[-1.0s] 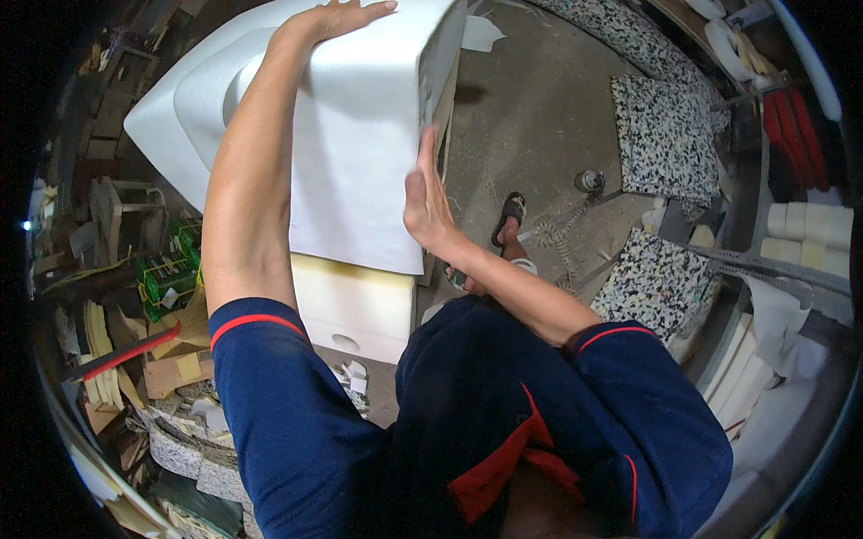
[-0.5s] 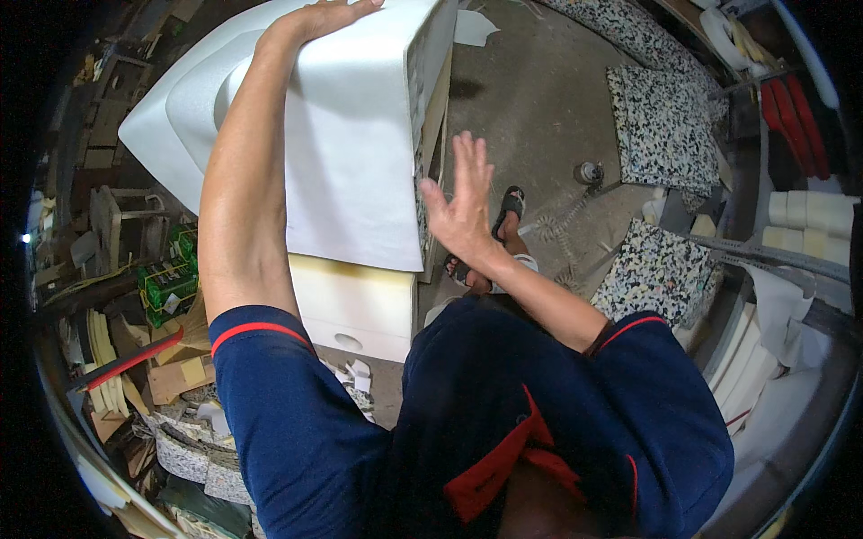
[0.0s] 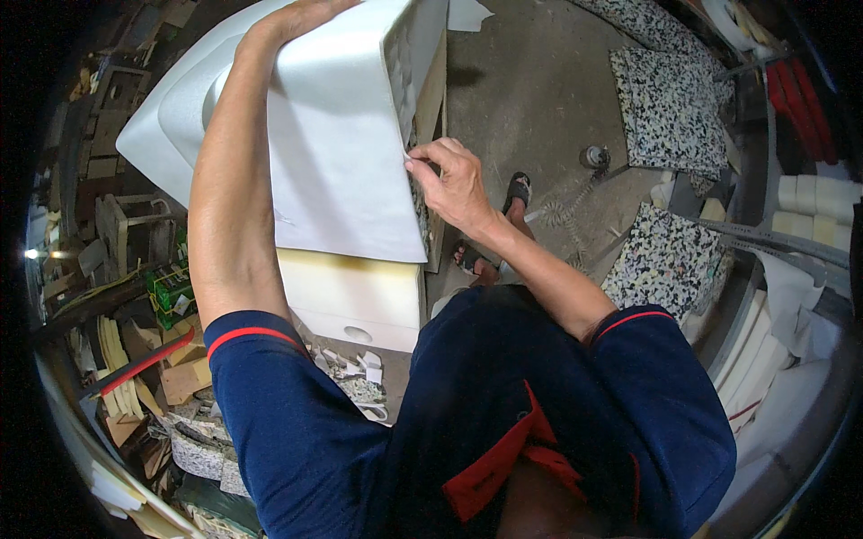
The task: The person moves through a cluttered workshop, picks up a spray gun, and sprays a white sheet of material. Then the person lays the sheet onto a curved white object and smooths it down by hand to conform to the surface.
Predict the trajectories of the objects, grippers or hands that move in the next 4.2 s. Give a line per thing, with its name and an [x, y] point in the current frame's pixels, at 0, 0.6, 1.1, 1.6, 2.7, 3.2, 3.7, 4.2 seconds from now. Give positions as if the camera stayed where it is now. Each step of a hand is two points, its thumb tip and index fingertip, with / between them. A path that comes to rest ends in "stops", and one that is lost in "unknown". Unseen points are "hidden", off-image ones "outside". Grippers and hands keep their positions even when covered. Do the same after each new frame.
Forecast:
left hand: [347, 7]/[337, 4] [344, 5]/[327, 3] [344, 6]/[323, 0] [349, 0]/[329, 3] [347, 14]/[312, 9] [344, 22]/[305, 17] [326, 31]/[298, 25] [293, 26]/[279, 19]
right hand: [411, 166]/[416, 158] [421, 165]/[420, 163] [409, 174]/[407, 166] [371, 214]/[404, 135] [341, 158]/[402, 62] outside [462, 36]/[466, 34] [645, 286]/[643, 293]

